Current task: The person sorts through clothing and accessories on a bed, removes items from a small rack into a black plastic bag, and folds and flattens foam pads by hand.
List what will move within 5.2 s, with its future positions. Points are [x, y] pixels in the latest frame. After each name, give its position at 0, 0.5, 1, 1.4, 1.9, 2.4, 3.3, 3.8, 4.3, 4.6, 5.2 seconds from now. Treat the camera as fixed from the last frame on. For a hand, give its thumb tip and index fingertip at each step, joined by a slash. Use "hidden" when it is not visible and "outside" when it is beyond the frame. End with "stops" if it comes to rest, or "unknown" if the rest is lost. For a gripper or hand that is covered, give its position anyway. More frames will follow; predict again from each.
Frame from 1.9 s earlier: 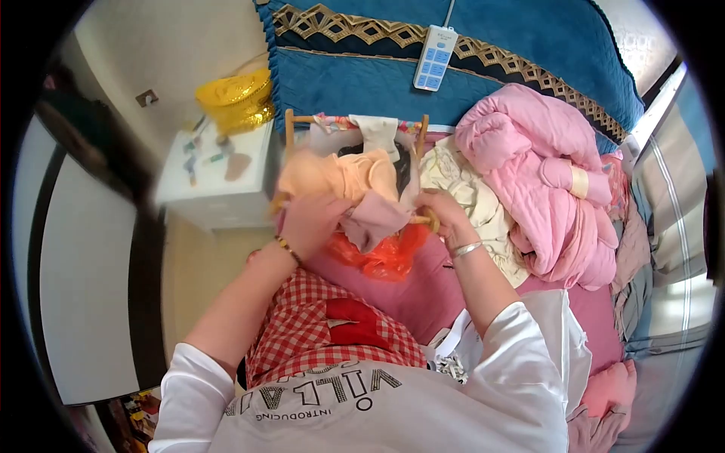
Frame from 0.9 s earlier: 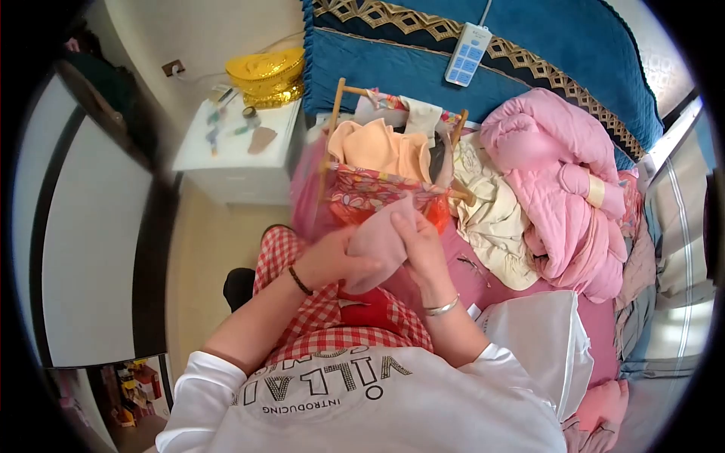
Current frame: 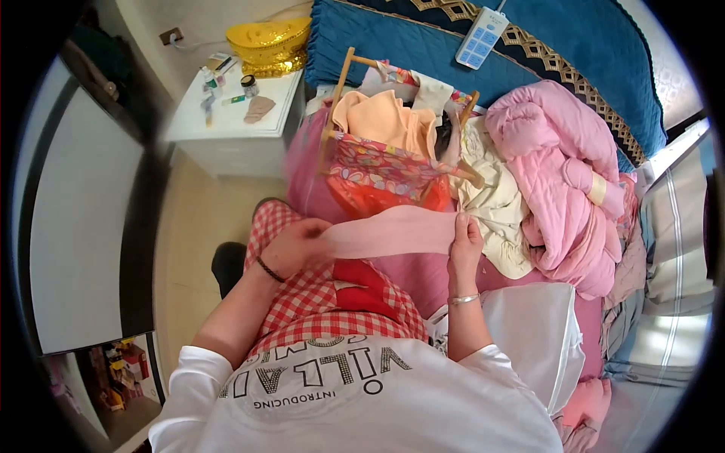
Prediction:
pink sock: [392, 233] [423, 241] [450, 242] stops
white sock: [432, 95] [432, 95] [432, 95] [432, 95] [432, 95] [432, 95] [432, 95] [432, 95] [434, 92] [433, 98] [357, 245]
stack of peach fabric pads: [379, 119] [379, 119] [372, 113] [436, 86] [317, 245] [280, 240] [302, 226] [350, 252] [383, 232] [387, 226] [401, 227]
second stack of peach fabric pads: hidden hidden hidden [394, 92] [394, 92] [364, 111] [367, 181] [391, 191] [405, 218] [407, 215] [410, 227]
left hand: [331, 248]/[336, 238] [345, 257]/[352, 240] [330, 247]/[335, 241] [318, 245]/[323, 238] [312, 237]/[326, 222] [274, 238]/[285, 231] [300, 207]/[300, 190] [369, 253]/[381, 245] [375, 245]/[386, 235] [370, 248]/[380, 232] [357, 217]/[366, 202]
right hand: [462, 216]/[454, 216] [474, 227]/[468, 230] [382, 119]/[403, 93] [465, 90]/[460, 76] [344, 296]/[325, 272] [380, 150]/[385, 108] [390, 228]/[381, 189] [418, 221]/[414, 205] [448, 103]/[447, 91] [450, 100]/[452, 108] [369, 247]/[367, 248]

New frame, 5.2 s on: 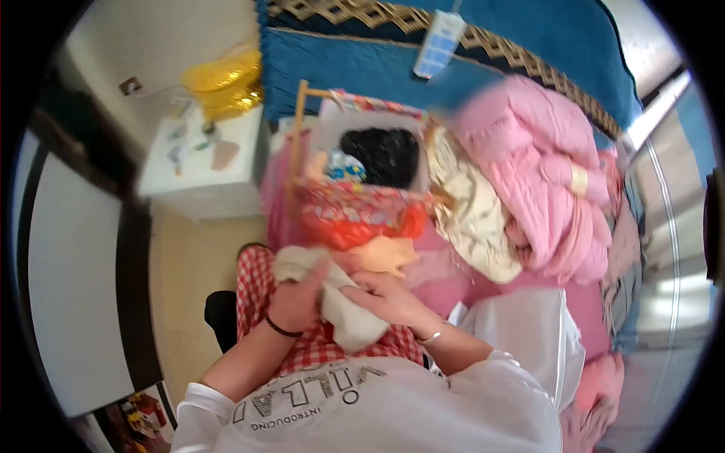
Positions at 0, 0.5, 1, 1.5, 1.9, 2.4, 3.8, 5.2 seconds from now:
pink sock: [432, 267] [432, 267] [430, 267] [442, 265] [311, 293] [279, 283] [389, 322] hidden
white sock: [334, 297] [322, 295] [331, 299] [325, 287] hidden hidden [385, 292] hidden
left hand: [329, 273]/[338, 251] [315, 275]/[327, 277] [331, 290]/[343, 288] [320, 283]/[320, 265] [295, 283]/[304, 269] [249, 262]/[261, 244] [350, 322]/[366, 314] [346, 216]/[353, 196]
right hand: [347, 296]/[345, 295] [412, 295]/[412, 294] [432, 274]/[426, 283] [459, 262]/[449, 243] [319, 283]/[316, 252] [319, 318]/[313, 303] [403, 288]/[396, 278] [398, 361]/[397, 354]

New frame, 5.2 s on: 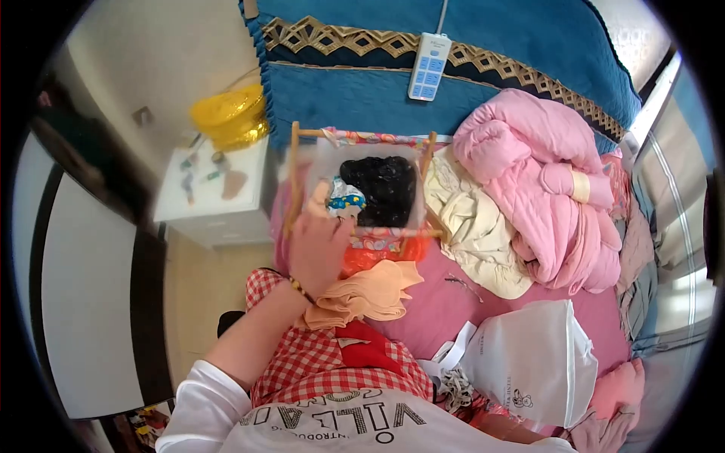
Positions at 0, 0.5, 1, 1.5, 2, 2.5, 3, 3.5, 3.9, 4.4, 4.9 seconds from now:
floral fabric basket with wooden frame: [362, 187] [366, 198] [362, 201] [365, 207] [364, 212] [362, 209] [354, 202] [338, 196] [338, 196] [338, 196] [353, 196]
black plastic bag: [381, 189] [374, 203] [529, 172] [506, 281] stops
red patterned sock: hidden [335, 229] [335, 229] [335, 229] [355, 228] [361, 208] [360, 217] [340, 202] [364, 188] [371, 182] [411, 182]
left hand: [344, 239]/[350, 219] [341, 266]/[349, 243] [341, 265]/[350, 244] [341, 280]/[349, 256] [341, 283]/[350, 262] [340, 282]/[349, 260] [360, 264]/[344, 223] [324, 195]/[338, 199] [353, 218]/[356, 212] [316, 195]/[321, 193] [329, 262]/[335, 245]
right hand: [405, 380]/[404, 373] [394, 199]/[394, 175] [537, 192]/[547, 171] [385, 204]/[383, 195] [369, 221]/[373, 217] [392, 195]/[384, 196] [386, 204]/[384, 166] [392, 190]/[398, 173] [380, 160]/[373, 164] [426, 154]/[416, 149] [446, 173]/[437, 167]

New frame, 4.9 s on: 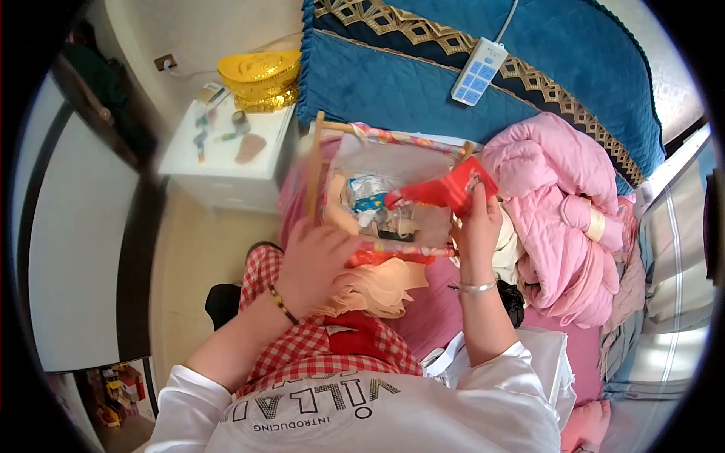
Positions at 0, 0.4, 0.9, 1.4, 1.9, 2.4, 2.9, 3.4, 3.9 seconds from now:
floral fabric basket with wooden frame: [389, 193] [386, 211] [381, 217] [388, 222] [386, 223] [391, 189] stops
red patterned sock: [445, 188] [409, 241] [403, 242] stops
blue tissue pack with yellow dots: [368, 196] [368, 196] [362, 193] [384, 204] [431, 215] [449, 206] [294, 251] [233, 204] [222, 149]
left hand: [350, 258]/[360, 241] [336, 280]/[350, 264] [337, 288]/[351, 274] [332, 286]/[346, 275] [326, 280]/[338, 270] [356, 233]/[365, 211] [287, 255]/[288, 237] [215, 201]/[229, 198] [238, 163]/[242, 169]
right hand: [484, 187]/[475, 179] [406, 280]/[400, 264] [384, 198]/[377, 185] [408, 211]/[414, 210] [445, 224]/[447, 228] [460, 225]/[457, 215] [310, 279]/[313, 256] [304, 276]/[300, 260] [331, 285]/[330, 271]

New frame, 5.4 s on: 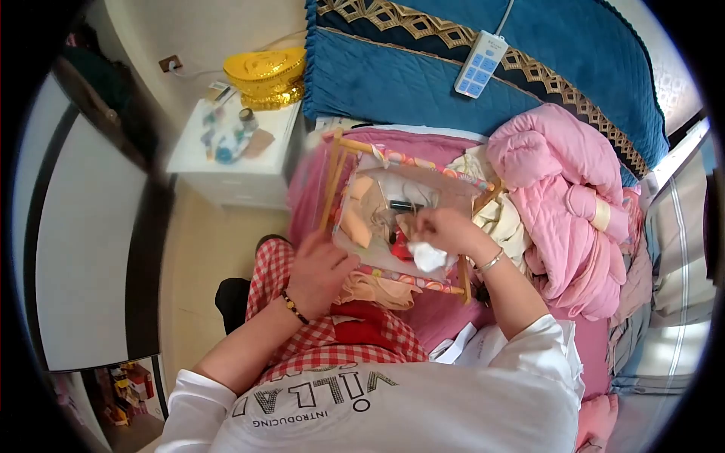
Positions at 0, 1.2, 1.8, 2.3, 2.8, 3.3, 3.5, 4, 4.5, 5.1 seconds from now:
floral fabric basket with wooden frame: [402, 215] [405, 209] [410, 216] [407, 212] [413, 224] [409, 222] [408, 215] [413, 237] [415, 234] [411, 223]
peach stocking sock: [357, 213] [381, 298] [410, 273] stops
small clear bottle: hidden [383, 222] [383, 222] [383, 222] [387, 216] [477, 248] [483, 314] hidden hidden [421, 344]
white cable: [413, 197] [413, 197] [413, 197] [413, 197] [413, 197] [413, 197] [413, 197] [430, 213] [453, 234] [484, 277]
left hand: [344, 270]/[353, 259] [346, 268]/[356, 256] [355, 281]/[362, 269] [353, 276]/[361, 265] [356, 284]/[365, 272] [356, 279]/[363, 266] [355, 273]/[362, 262] [358, 295]/[369, 283] [360, 291]/[370, 278] [356, 276]/[362, 269]
right hand: [421, 234]/[424, 231] [401, 312]/[392, 302] [363, 220]/[363, 214] [447, 283]/[437, 275] [391, 219]/[396, 213] [483, 240]/[480, 234] [488, 309]/[489, 307] [418, 230]/[412, 225] [454, 241]/[452, 238] [515, 300]/[514, 304]

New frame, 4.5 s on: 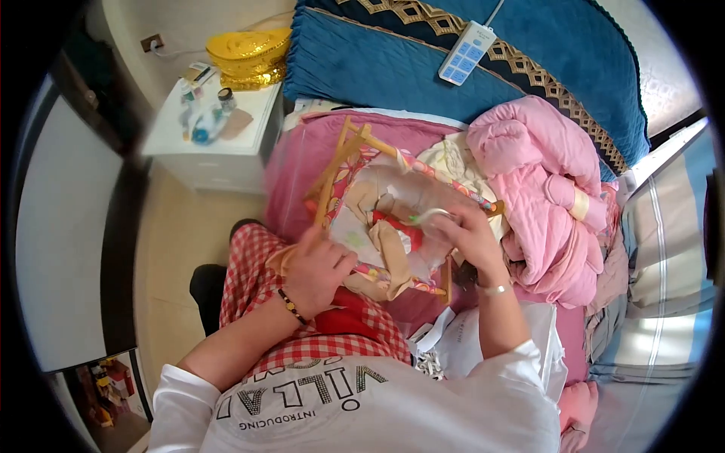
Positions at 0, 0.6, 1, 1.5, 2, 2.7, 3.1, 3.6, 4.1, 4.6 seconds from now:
red patterned sock: [402, 230] [402, 230] [402, 230] [402, 230] [402, 230] [393, 202] [436, 297] [423, 321] stops
peach stocking sock: [391, 254] [391, 254] [391, 254] [391, 254] [391, 254] [397, 227] [459, 331] [396, 308] stops
white cable: [433, 216] [466, 262] [428, 291] [493, 274] [502, 279] hidden hidden hidden hidden hidden
flat teal box: hidden hidden hidden hidden hidden hidden [388, 229] [382, 228] [409, 207] [399, 217]
black cosmetic tube: [388, 191] [388, 191] [388, 191] [388, 191] [388, 191] [388, 191] [388, 191] [388, 191] [388, 191] [377, 219]
left hand: [342, 271]/[353, 258] [338, 256]/[344, 248] [334, 256]/[344, 246] [334, 257]/[345, 246] [333, 256]/[345, 244] [336, 270]/[345, 256] [332, 265]/[342, 254] [333, 270]/[344, 257] stops
right hand: [439, 221]/[435, 218] [496, 283]/[496, 286] [436, 311]/[440, 298] [538, 271]/[524, 280] [581, 274]/[572, 271] [405, 213]/[409, 203] [457, 312]/[457, 289] [387, 234]/[386, 218] [406, 204]/[409, 204] [383, 225]/[383, 219]

